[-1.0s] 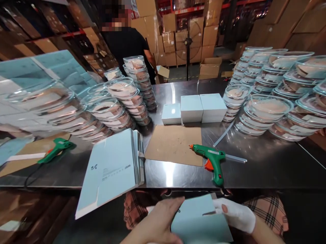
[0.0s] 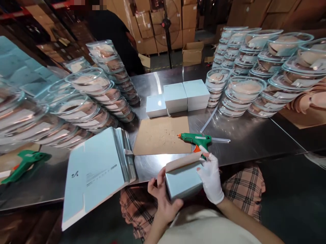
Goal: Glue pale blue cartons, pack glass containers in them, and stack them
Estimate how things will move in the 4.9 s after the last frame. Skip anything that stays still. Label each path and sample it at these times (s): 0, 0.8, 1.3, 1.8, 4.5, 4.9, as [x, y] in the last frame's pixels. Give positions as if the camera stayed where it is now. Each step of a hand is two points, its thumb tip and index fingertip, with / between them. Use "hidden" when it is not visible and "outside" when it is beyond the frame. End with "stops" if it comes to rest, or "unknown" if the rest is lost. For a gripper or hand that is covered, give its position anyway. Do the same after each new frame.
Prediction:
pale blue carton: [184, 178] [182, 185] [186, 176] [180, 183] [169, 166] [182, 172]
green hot glue gun: [199, 141] [211, 139] [192, 176] [217, 153] [201, 147] [201, 147]
round lidded glass container: [246, 90] [246, 90] [246, 90] [246, 90] [250, 114] [201, 145]
left hand: [182, 195]/[172, 180] [172, 175]/[166, 172] [181, 174]/[174, 171] [169, 176]/[162, 174] [171, 185]/[150, 158] [172, 197]/[166, 155]
right hand: [197, 167]/[199, 153] [205, 157]/[205, 150] [192, 181]/[196, 181] [204, 156]/[200, 157] [234, 128]/[251, 91] [207, 147]/[183, 160]

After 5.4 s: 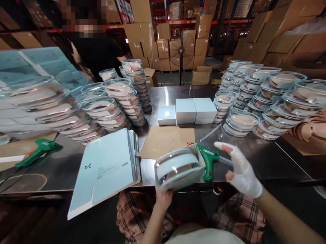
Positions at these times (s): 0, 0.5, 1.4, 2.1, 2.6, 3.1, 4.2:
pale blue carton: [186, 175] [181, 172] [184, 192] [188, 193] [184, 189] [191, 191] [172, 168]
green hot glue gun: [208, 158] [208, 158] [218, 153] [205, 178] [209, 155] stops
right hand: [225, 173]/[220, 145] [196, 166]/[196, 158] [210, 168]/[211, 163] [203, 188]/[208, 190] [207, 161]/[204, 165] [196, 161]/[189, 159] unknown

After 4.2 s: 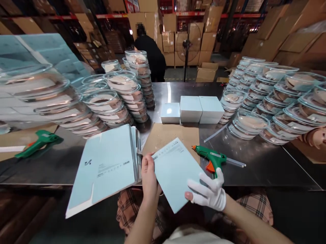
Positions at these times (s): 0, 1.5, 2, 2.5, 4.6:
pale blue carton: [177, 174] [179, 108] stops
pale blue carton: [103, 166] [190, 190] [193, 226] [190, 191] [194, 203]
green hot glue gun: [211, 158] [211, 158] [211, 158] [211, 158] [240, 188]
left hand: [145, 156]/[149, 154] [178, 188]/[173, 184] outside/[180, 200] [187, 208]/[175, 188] [188, 198]/[182, 190]

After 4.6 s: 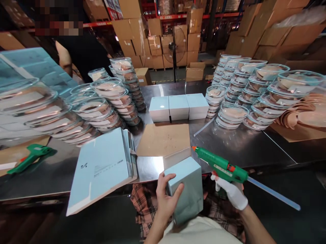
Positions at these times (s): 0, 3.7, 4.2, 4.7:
pale blue carton: [184, 186] [167, 156] [181, 158] [181, 161]
green hot glue gun: [222, 167] [214, 153] stops
round lidded glass container: [233, 114] hidden [179, 158] [181, 162]
left hand: [179, 183]/[174, 177] [165, 172]/[170, 163] [159, 182]/[149, 169] [169, 186]/[171, 171]
right hand: [213, 170]/[211, 170] [192, 159]/[166, 122] [184, 166]/[192, 141] [194, 172]/[193, 155]

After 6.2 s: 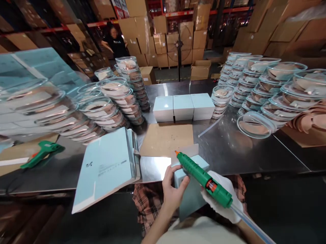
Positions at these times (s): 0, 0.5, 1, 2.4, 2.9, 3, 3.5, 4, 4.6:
pale blue carton: [191, 183] [189, 184] [183, 186] [203, 120] [205, 100] [205, 96] stops
pale blue carton: [103, 167] [103, 167] [103, 167] [103, 167] [103, 167] [103, 167] [160, 166] [186, 206] [187, 180]
green hot glue gun: hidden [215, 168] hidden [208, 154] stops
left hand: [186, 176]/[182, 169] [181, 176]/[177, 169] [171, 176]/[167, 170] [170, 167]/[144, 155] [119, 170]/[101, 163] [104, 160]/[88, 160] [146, 175]/[132, 167] [174, 218]/[173, 185] [181, 197]/[170, 175]

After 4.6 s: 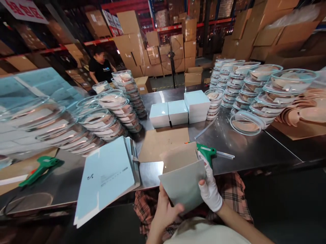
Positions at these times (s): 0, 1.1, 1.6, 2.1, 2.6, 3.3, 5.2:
pale blue carton: [182, 178] [178, 187] [183, 183] [179, 188] [180, 189] [187, 191] [181, 167]
green hot glue gun: [207, 152] [211, 138] [206, 143] [201, 147] [196, 150] [195, 146] [195, 146]
round lidded glass container: [246, 123] [246, 123] [246, 123] [246, 123] [246, 123] [246, 123] [183, 172]
left hand: [180, 197]/[169, 177] [174, 177]/[170, 172] [180, 176]/[177, 172] [171, 178]/[168, 174] [169, 180]/[166, 176] [160, 179]/[162, 178] [170, 192]/[166, 170]
right hand: [200, 180]/[196, 157] [206, 158]/[210, 150] unknown

